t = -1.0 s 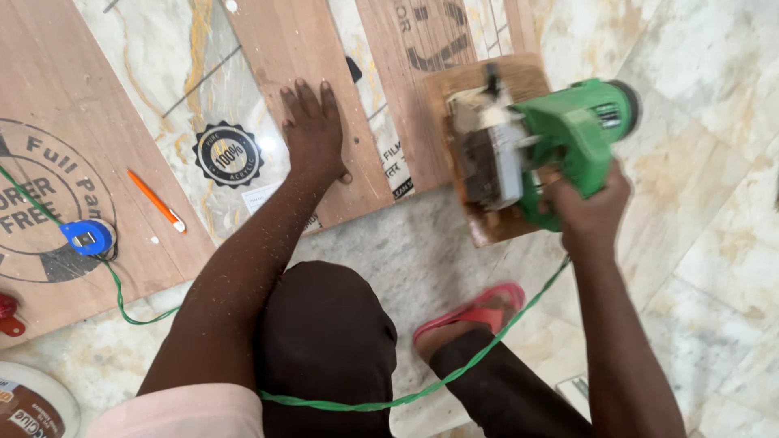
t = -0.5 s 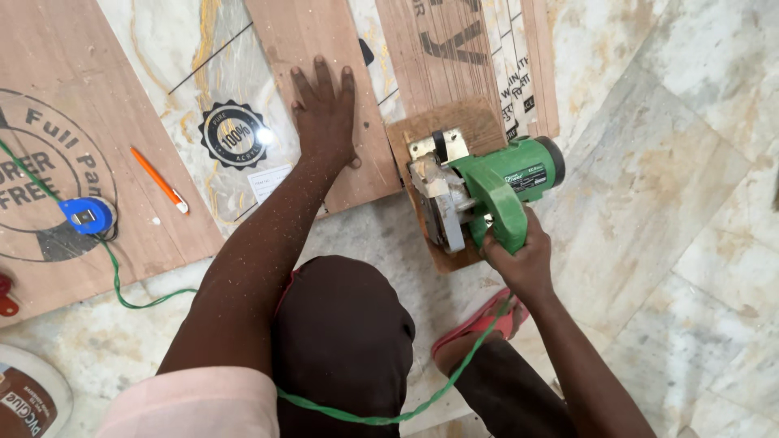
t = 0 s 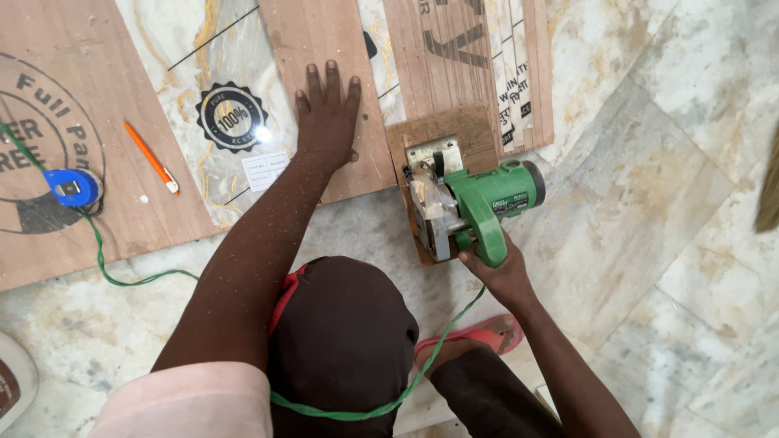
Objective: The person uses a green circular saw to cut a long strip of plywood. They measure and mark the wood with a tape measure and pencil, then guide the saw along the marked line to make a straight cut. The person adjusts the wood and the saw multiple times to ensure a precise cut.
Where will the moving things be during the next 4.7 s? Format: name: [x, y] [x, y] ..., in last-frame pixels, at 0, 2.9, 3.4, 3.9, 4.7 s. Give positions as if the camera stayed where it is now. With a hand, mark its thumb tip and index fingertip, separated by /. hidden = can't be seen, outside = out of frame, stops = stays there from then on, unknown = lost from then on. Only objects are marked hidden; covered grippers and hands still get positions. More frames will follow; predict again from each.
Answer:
right hand: [461, 255]/[471, 235] [466, 268]/[468, 262] [466, 266]/[470, 257] [467, 264]/[470, 255] [465, 256]/[468, 245]

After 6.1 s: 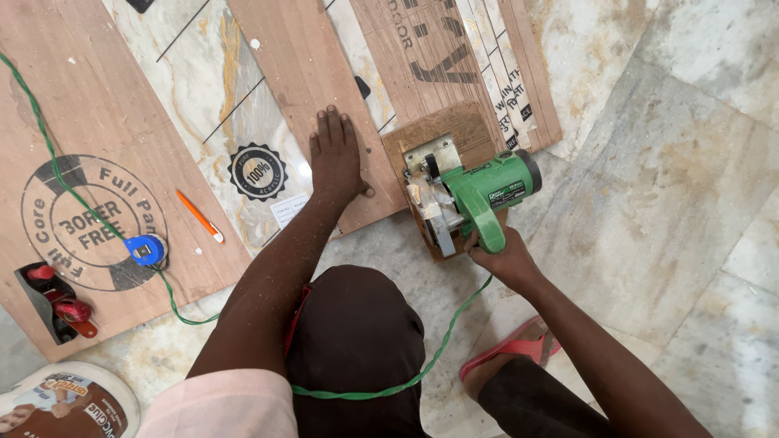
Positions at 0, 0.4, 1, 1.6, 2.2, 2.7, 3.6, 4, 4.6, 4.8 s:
green circular saw: [460, 192] [459, 186] [457, 178] [451, 170] [448, 160] [445, 153] [438, 134] [436, 130] [434, 122] [432, 117]
left hand: [372, 193]/[341, 115] [371, 194]/[341, 110] [371, 194]/[341, 109] [370, 194]/[341, 107] [367, 197]/[342, 108] [359, 182]/[343, 107] [355, 176]/[343, 104] stops
right hand: [470, 252]/[471, 246] [470, 247]/[470, 241] [465, 238]/[465, 233] [462, 229]/[463, 224] [459, 219]/[459, 216] [455, 210]/[455, 207] [449, 195]/[449, 192] [446, 188]/[447, 187] [444, 182]/[444, 180] [441, 177]/[444, 177]

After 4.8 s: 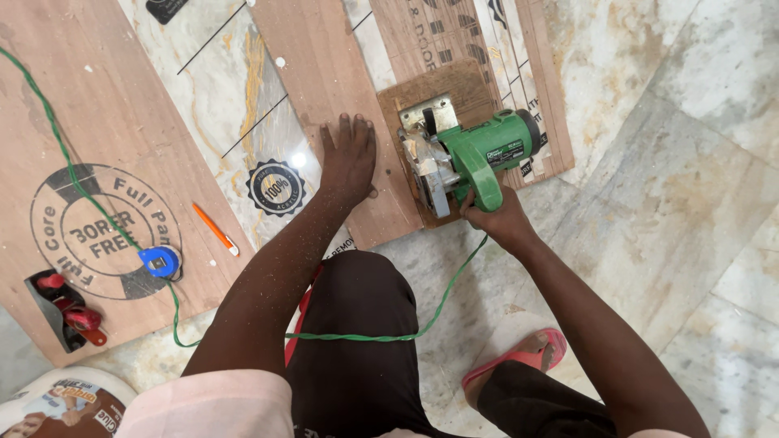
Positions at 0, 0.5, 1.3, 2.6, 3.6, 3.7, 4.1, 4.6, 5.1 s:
green circular saw: [458, 150] [456, 147] [452, 142] [448, 122] [447, 97] [447, 95] [445, 89] [443, 80] [442, 71]
left hand: [373, 197]/[366, 124] [372, 195]/[366, 123] [370, 196]/[363, 121] [367, 185]/[365, 118] [350, 69]/[330, 22] stops
right hand: [464, 208]/[466, 207] [465, 206]/[465, 201] [462, 200]/[464, 191] [459, 183]/[460, 174] [451, 162]/[452, 161] [451, 161]/[452, 158] [450, 155]/[450, 150] [448, 148]/[447, 145] [445, 139]/[444, 135]

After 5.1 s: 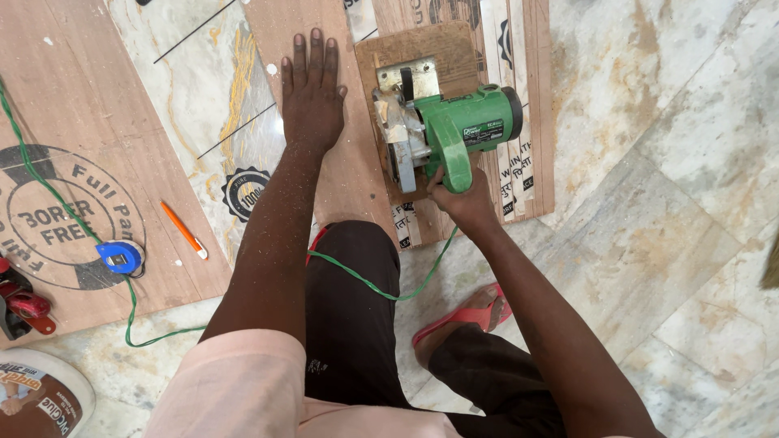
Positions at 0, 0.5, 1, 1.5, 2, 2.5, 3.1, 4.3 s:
green circular saw: [439, 119] [438, 113] [437, 104] [435, 98] [432, 91] [432, 83] [430, 76] [427, 63]
right hand: [433, 188]/[432, 183] [431, 180]/[431, 177] [430, 174]/[431, 171] [427, 167]/[430, 162] [425, 159]/[429, 153] [427, 153]/[427, 149] [425, 147]/[426, 142] [422, 134]/[427, 121]

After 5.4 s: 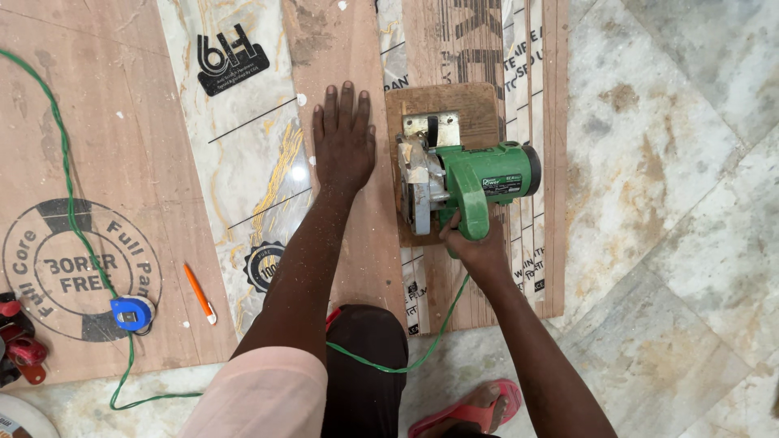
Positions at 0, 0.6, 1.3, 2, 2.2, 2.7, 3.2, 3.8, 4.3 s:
green circular saw: [458, 170] [458, 164] [458, 157] [461, 147] [459, 145] [458, 134] [457, 126] [457, 115] [455, 106]
right hand: [448, 234]/[452, 224] [450, 228]/[452, 219] [451, 218]/[452, 208] [443, 191]/[451, 192] [443, 187]/[450, 189] [444, 180]/[451, 180] [444, 173]/[452, 172] [443, 162]/[451, 161] [442, 153]/[450, 154]

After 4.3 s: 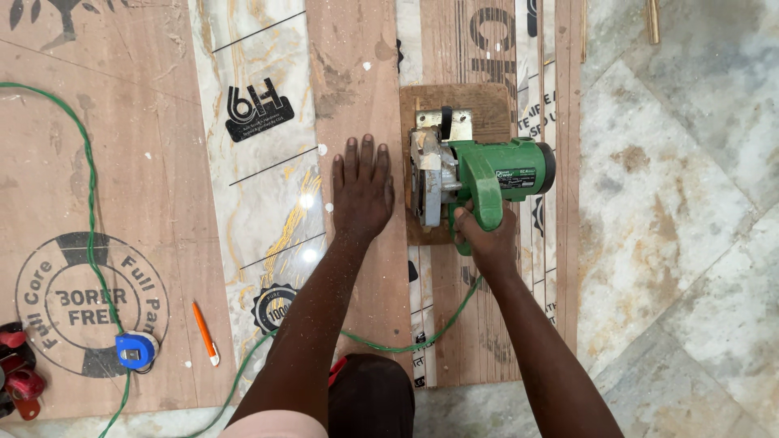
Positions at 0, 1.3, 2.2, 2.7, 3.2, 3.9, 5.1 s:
green circular saw: [471, 168] [470, 138] [469, 121] [468, 113] [467, 104] [468, 93] [464, 67]
left hand: [389, 180]/[381, 146] [379, 90]/[371, 52] stops
right hand: [458, 213]/[465, 213] [456, 186]/[462, 187] [457, 164]/[461, 167] [456, 154]/[460, 156] [456, 143]/[459, 148] [455, 130]/[458, 135] [455, 103]/[458, 109]

